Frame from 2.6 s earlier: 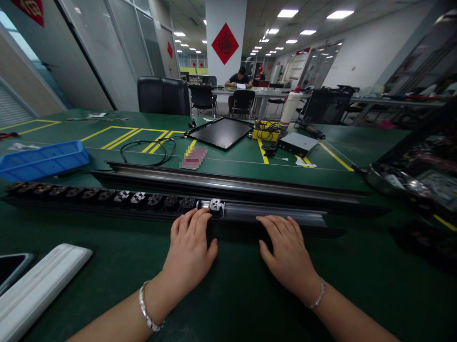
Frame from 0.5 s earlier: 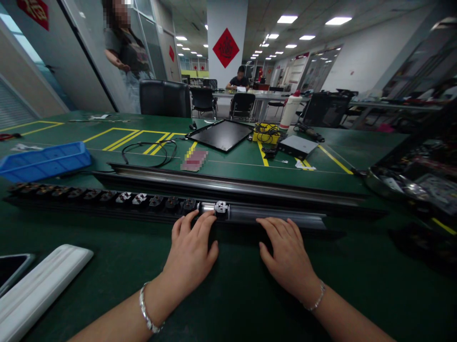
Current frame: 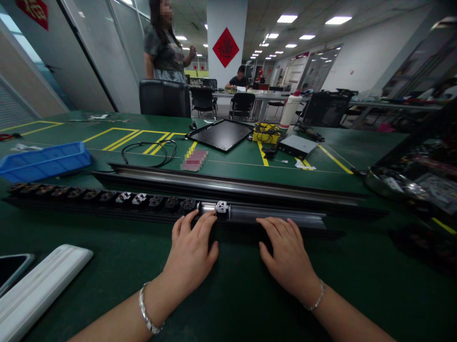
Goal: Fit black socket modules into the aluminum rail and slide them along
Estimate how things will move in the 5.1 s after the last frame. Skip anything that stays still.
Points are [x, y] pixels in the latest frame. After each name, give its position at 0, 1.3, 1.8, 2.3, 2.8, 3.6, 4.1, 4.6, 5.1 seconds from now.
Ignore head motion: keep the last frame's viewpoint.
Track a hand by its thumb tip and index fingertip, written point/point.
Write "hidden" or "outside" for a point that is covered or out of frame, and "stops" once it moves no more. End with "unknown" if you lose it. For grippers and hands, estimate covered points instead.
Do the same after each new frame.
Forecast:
black socket module: [222, 208] [224, 208] [225, 208] [227, 208] [229, 208] [230, 209] [231, 208] stops
left hand: [211, 239]/[218, 217] [216, 244]/[222, 219] [217, 244]/[223, 219] [217, 244]/[224, 219] [217, 244]/[226, 218] stops

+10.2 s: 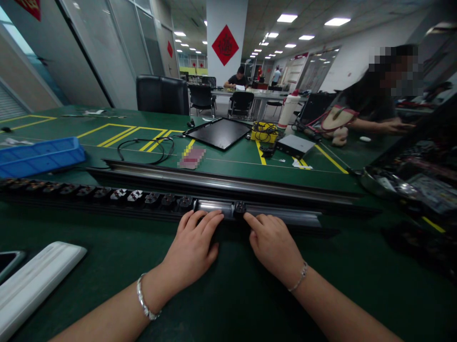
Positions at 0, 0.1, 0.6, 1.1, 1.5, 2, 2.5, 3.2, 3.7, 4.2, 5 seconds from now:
right hand: [254, 229]/[243, 215] [254, 229]/[243, 215] [254, 229]/[243, 215] [253, 229]/[243, 215] [254, 229]/[243, 215] [254, 228]/[244, 216] [257, 231]/[245, 218] [256, 230]/[246, 219] [257, 230]/[248, 219] [257, 229]/[248, 219] [257, 229]/[251, 222]

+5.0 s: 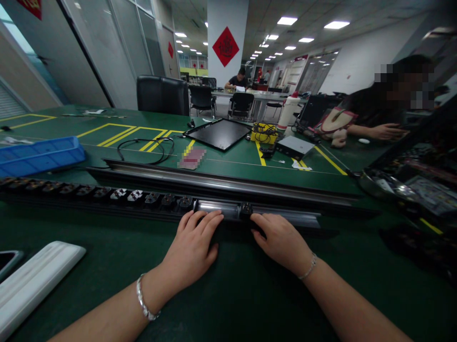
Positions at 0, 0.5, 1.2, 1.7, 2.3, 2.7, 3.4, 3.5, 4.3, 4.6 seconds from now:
black socket module: [246, 209] [246, 210] [247, 210] [248, 210] [248, 210] [248, 209] [251, 210] [251, 210] [254, 210] [255, 211]
right hand: [256, 230]/[250, 222] [257, 230]/[251, 224] [256, 229]/[251, 225] [255, 229]/[252, 225] [255, 228]/[252, 222] [253, 229]/[252, 223] [257, 229]/[256, 225] [260, 230]/[256, 223] [263, 230]/[260, 225] [263, 230]/[263, 226]

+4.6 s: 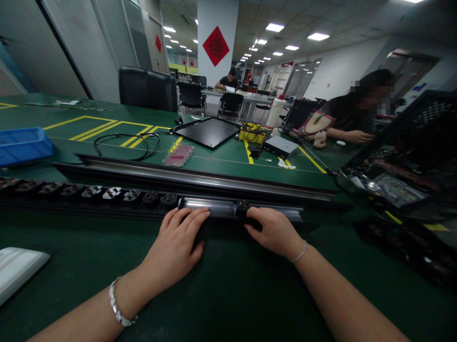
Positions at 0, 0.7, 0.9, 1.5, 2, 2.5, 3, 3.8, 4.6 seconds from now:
right hand: [250, 226]/[249, 222] [249, 222]/[249, 222] [249, 221]/[249, 223] [250, 219]/[252, 224] [250, 218]/[254, 225] [251, 217]/[255, 225] [252, 217]/[256, 225] [254, 215]/[258, 225] [256, 215]/[260, 225]

